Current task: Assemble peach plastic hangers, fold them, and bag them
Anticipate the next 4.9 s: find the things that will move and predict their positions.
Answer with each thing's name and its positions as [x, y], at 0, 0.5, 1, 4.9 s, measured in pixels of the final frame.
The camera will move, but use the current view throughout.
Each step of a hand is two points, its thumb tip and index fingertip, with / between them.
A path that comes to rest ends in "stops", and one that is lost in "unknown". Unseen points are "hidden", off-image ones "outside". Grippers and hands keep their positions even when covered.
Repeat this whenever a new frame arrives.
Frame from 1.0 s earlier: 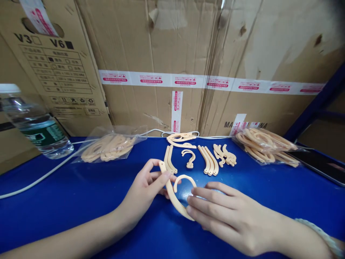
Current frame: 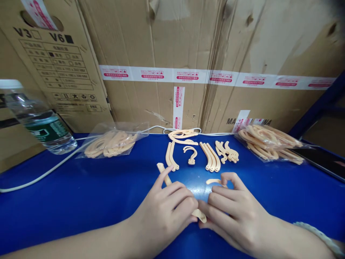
peach curved hanger arm: [170, 184] [168, 186] [157, 149] [167, 167]
peach hanger hook: [217, 181] [214, 186] [222, 189] hidden
left hand: [194, 209]/[193, 213] [186, 209]/[187, 225] [164, 167]/[175, 171] [175, 143]/[174, 138]
right hand: [204, 213]/[203, 212] [201, 225]/[199, 223] [210, 192]/[209, 199] outside

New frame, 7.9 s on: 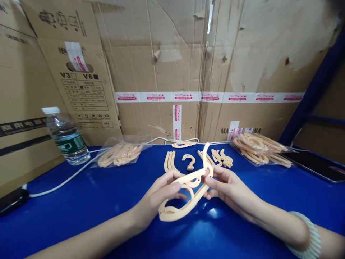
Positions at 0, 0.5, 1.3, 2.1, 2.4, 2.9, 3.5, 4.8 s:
peach curved hanger arm: [186, 209] [189, 249] outside [145, 230] [163, 236] [158, 248] [173, 208] [177, 185]
peach curved hanger arm: [183, 181] [185, 199] [187, 189] [176, 191] [181, 191] [188, 187] [203, 167] [227, 181]
peach hanger hook: [189, 191] [189, 225] [179, 212] [174, 181] [175, 183] [179, 184] [195, 171] [193, 175]
peach hanger end piece: [206, 158] [230, 190] [226, 201] [226, 141] [226, 154] hidden hidden hidden
peach hanger end piece: [201, 192] [202, 221] hidden [119, 229] [125, 234] [136, 243] [160, 201] [174, 169]
left hand: [185, 181]/[187, 184] [200, 204]/[195, 201] [188, 187]/[186, 196] [185, 165]/[185, 177] [185, 164]/[185, 174] [185, 165]/[191, 172] [177, 168]/[180, 168] [184, 177]/[183, 189]
right hand: [203, 179]/[202, 177] [201, 195]/[204, 194] [202, 190]/[196, 193] [228, 149]/[222, 147] [229, 155]/[222, 153] [194, 226]/[182, 224] [201, 195]/[197, 197] [199, 198]/[203, 202]

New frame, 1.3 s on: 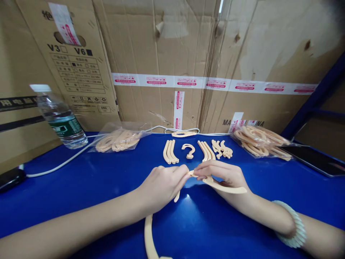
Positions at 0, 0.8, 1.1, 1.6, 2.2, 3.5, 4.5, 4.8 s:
peach curved hanger arm: [149, 237] [142, 212] [160, 217] [155, 228] [171, 193] [176, 172] [173, 176] [172, 174]
peach curved hanger arm: [186, 176] [175, 177] [180, 178] [187, 174] [204, 155] [228, 169] [214, 150] [202, 148]
peach hanger hook: [177, 197] [173, 168] [174, 170] [178, 170] [195, 159] [193, 163] [188, 165] [187, 163]
peach hanger end piece: [225, 189] [228, 132] [226, 145] hidden hidden hidden hidden hidden
peach hanger end piece: hidden [116, 210] [123, 214] [134, 223] [158, 185] [173, 156] [170, 157] [169, 157]
left hand: [187, 174]/[184, 183] [185, 152]/[184, 165] [185, 152]/[185, 162] [185, 153]/[191, 160] [177, 154]/[180, 155] [184, 164]/[182, 176] [183, 163]/[178, 176] [181, 162]/[176, 174]
right hand: [201, 177]/[195, 180] [229, 140]/[224, 138] [230, 146]/[222, 144] [191, 210]/[179, 208] [200, 182]/[195, 184] [198, 184]/[201, 189] [206, 168]/[200, 168] [204, 161]/[198, 163]

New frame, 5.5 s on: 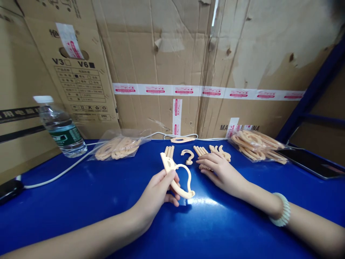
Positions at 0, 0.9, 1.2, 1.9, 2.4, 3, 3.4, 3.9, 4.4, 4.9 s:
peach curved hanger arm: [174, 183] [171, 177] [171, 175] [173, 165] [181, 168] [187, 172] [188, 177] [189, 184] [190, 184] [183, 183]
peach hanger hook: [188, 171] [186, 164] [189, 165] [189, 186] [190, 192] [188, 198] [181, 208] [178, 215] [181, 218] [184, 226]
peach hanger end piece: [170, 164] [171, 160] [173, 158] [182, 153] [196, 165] [205, 172] [207, 185] [209, 196] [207, 190] [205, 175]
left hand: [181, 169]/[179, 181] [181, 174]/[181, 178] [179, 171]/[180, 177] [178, 167]/[179, 176] [181, 175]/[189, 173] [176, 180]/[188, 166] [178, 182]/[187, 175] [186, 188]/[179, 191] [172, 190]/[178, 194] [180, 183]/[181, 192]
right hand: [203, 169]/[195, 165] [201, 193]/[186, 184] [200, 195]/[185, 185] [204, 192]/[188, 185] [205, 183]/[194, 171] [200, 175]/[203, 182] [199, 183]/[197, 191] [195, 186]/[198, 202] [197, 187]/[209, 204] [203, 177]/[205, 190]

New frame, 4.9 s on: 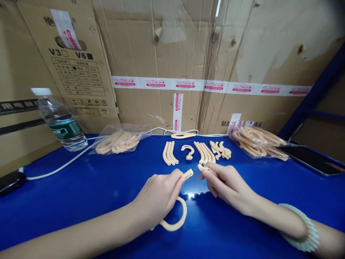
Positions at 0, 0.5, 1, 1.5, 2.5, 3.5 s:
peach curved hanger arm: [183, 178] [164, 189] [171, 186] [175, 184] [165, 176] [151, 155]
peach hanger hook: [183, 218] [177, 180] [186, 174] [186, 167] [210, 168] [197, 139]
peach hanger end piece: [205, 169] [232, 137] [224, 147] [223, 148] [223, 148] hidden
left hand: [180, 177]/[181, 186] [179, 162]/[177, 170] [177, 159]/[175, 167] [180, 160]/[178, 167] [189, 191]/[190, 196] [164, 166]/[166, 170]
right hand: [203, 171]/[205, 184] [233, 134]/[230, 136] [230, 148]/[218, 149] [195, 203]/[185, 192] [199, 198]/[198, 192] [192, 152]/[191, 153]

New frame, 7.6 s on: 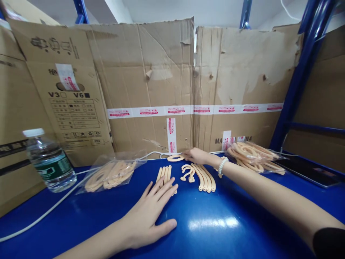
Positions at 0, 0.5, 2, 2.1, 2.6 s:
peach folding hanger: [178, 158] [178, 158] [181, 205] [181, 206] [191, 207]
left hand: [176, 222]/[179, 187] [174, 222]/[179, 187] [171, 196]/[169, 199] [170, 194]/[168, 197] [181, 208]/[180, 221]
right hand: [182, 160]/[180, 157] [182, 158]/[181, 156] [203, 191]/[206, 196] [203, 188]/[206, 192] [202, 200]/[203, 195]

